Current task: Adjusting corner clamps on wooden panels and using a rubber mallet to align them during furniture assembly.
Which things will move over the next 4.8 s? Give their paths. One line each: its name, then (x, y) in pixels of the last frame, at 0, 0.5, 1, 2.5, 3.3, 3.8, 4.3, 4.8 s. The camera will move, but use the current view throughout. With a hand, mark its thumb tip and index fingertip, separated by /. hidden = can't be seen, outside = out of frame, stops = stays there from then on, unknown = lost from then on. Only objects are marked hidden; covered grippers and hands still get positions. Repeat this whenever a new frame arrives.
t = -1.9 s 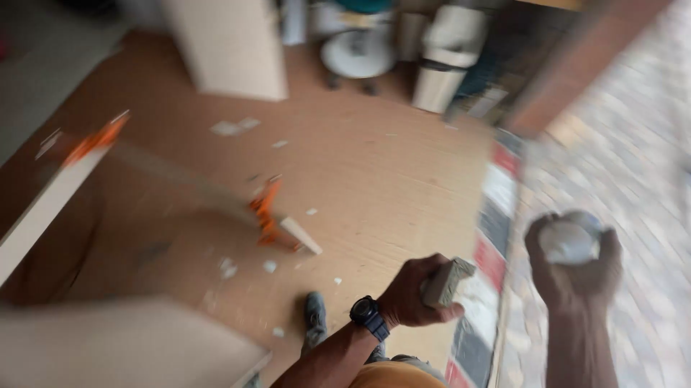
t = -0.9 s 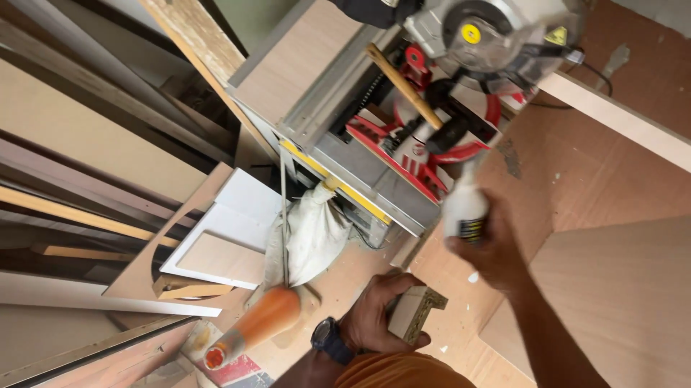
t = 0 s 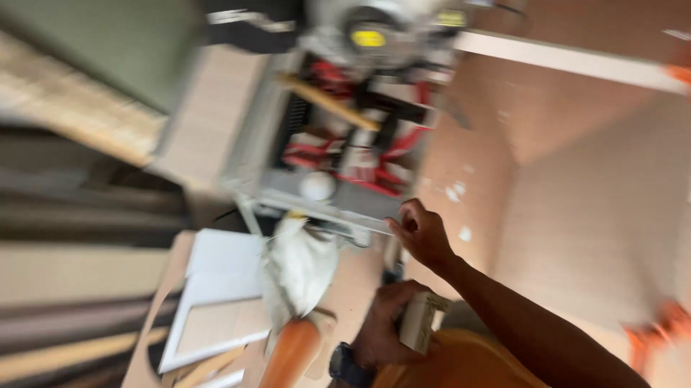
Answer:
narrow L-shaped chipboard rail: (421, 321) outside outside (515, 306) (526, 310) (565, 315) (557, 312) (570, 318)
orange corner clamp: (659, 332) (659, 332) (659, 332) (663, 342) (665, 344) (680, 346) stops
left hand: (442, 344)/(436, 301) outside outside (567, 342)/(556, 334) (585, 340)/(563, 332) (625, 344)/(597, 330) (626, 339)/(595, 327) (642, 344)/(609, 331)
right hand: (388, 224)/(403, 219) (580, 370)/(581, 377) outside outside outside/(650, 386) outside stops

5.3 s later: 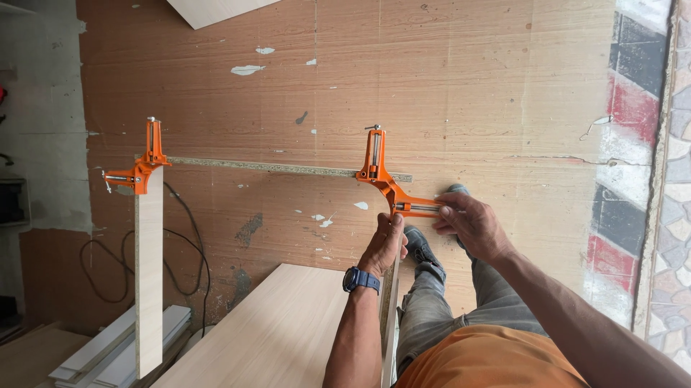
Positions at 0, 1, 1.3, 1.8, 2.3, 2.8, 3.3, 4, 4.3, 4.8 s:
narrow L-shaped chipboard rail: (390, 296) (391, 296) (399, 294) (403, 298) (397, 314) (392, 315) (392, 311) stops
orange corner clamp: (388, 188) (393, 188) (393, 190) (391, 196) (388, 206) stops
left hand: (399, 216)/(399, 226) (396, 217)/(397, 230) (397, 213)/(400, 224) (402, 217)/(401, 203) (400, 227)/(401, 221) (401, 224)/(402, 226) stops
right hand: (443, 210)/(438, 202) (447, 211)/(442, 200) (448, 215)/(441, 203) (446, 224)/(439, 212) (444, 230)/(439, 217) (442, 231)/(437, 217) (437, 230)/(432, 215) (439, 230)/(433, 218) stops

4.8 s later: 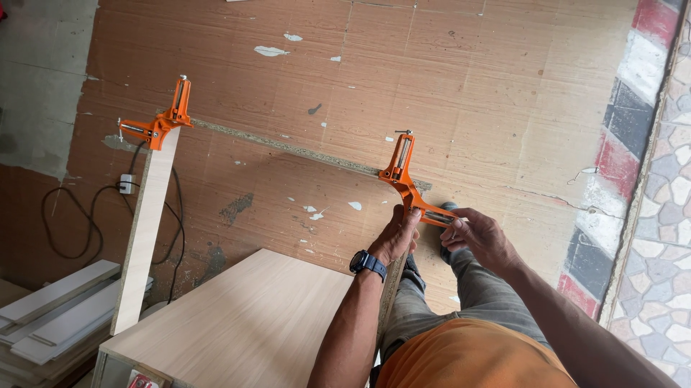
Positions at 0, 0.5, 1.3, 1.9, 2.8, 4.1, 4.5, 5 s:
right hand: (455, 220)/(446, 214) (461, 225)/(461, 202) (456, 228)/(448, 222) (464, 217)/(463, 240) (462, 216)/(455, 235) (465, 198)/(460, 231) (464, 196)/(457, 232) (460, 213)/(456, 201)

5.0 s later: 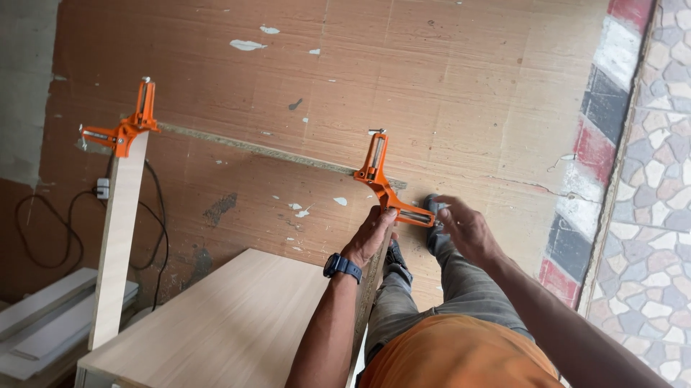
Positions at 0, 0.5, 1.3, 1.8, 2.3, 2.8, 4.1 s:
narrow L-shaped chipboard rail: (368, 286) (379, 285) (384, 286) (375, 285) (374, 276) stops
left hand: (395, 208)/(392, 212) (388, 188)/(389, 196) (396, 191)/(393, 196) (395, 185)/(396, 197) (394, 189)/(395, 207) (393, 190)/(394, 212) (395, 194)/(394, 214)
right hand: (437, 211)/(433, 199) (433, 238)/(428, 209) (438, 219)/(425, 235) (455, 187)/(412, 189) (439, 178)/(398, 184) (432, 178)/(415, 177) (427, 202)/(422, 215)

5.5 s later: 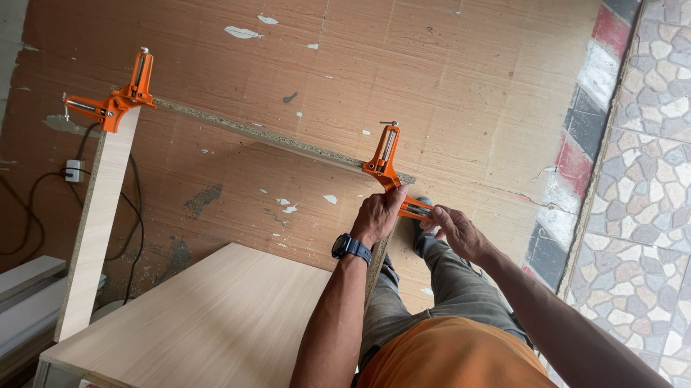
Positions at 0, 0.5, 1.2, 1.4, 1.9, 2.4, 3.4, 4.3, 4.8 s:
narrow L-shaped chipboard rail: (374, 272) (374, 272) (372, 271) (371, 272) (372, 274) (372, 287) (382, 306) (391, 267) (391, 267)
left hand: (406, 187)/(397, 215) (408, 186)/(399, 209) (390, 189)/(391, 204) (389, 196)/(390, 201) (395, 197)/(396, 198) (385, 206)/(382, 214) (415, 180)/(397, 196) (443, 184)/(437, 182) (507, 97)/(501, 106)
right hand: (431, 204)/(422, 226) (445, 174)/(408, 187) (441, 170)/(416, 180) (426, 172)/(416, 176) (432, 177)/(411, 186) (489, 211)/(474, 221) (562, 125)/(550, 133) (432, 12)/(431, 23) outside/(350, 8)

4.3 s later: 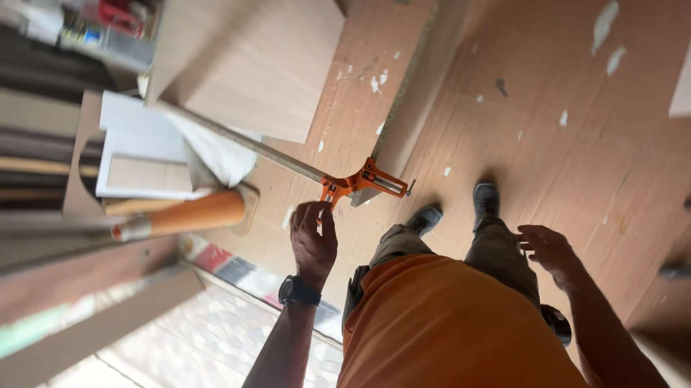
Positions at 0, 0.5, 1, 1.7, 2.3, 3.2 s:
narrow L-shaped chipboard rail: (254, 145) (254, 145) (254, 145) (271, 167) (276, 175) (277, 169)
left hand: (325, 210)/(330, 206) (415, 285)/(411, 280) (364, 241)/(364, 230) (339, 196)/(344, 189) (337, 202)/(342, 196) (352, 201)/(347, 215)
right hand: (526, 233)/(518, 232) (558, 146)/(553, 146) (384, 156)/(379, 151) (331, 185)/(358, 175) (272, 182)/(300, 148) (297, 174)/(310, 167)

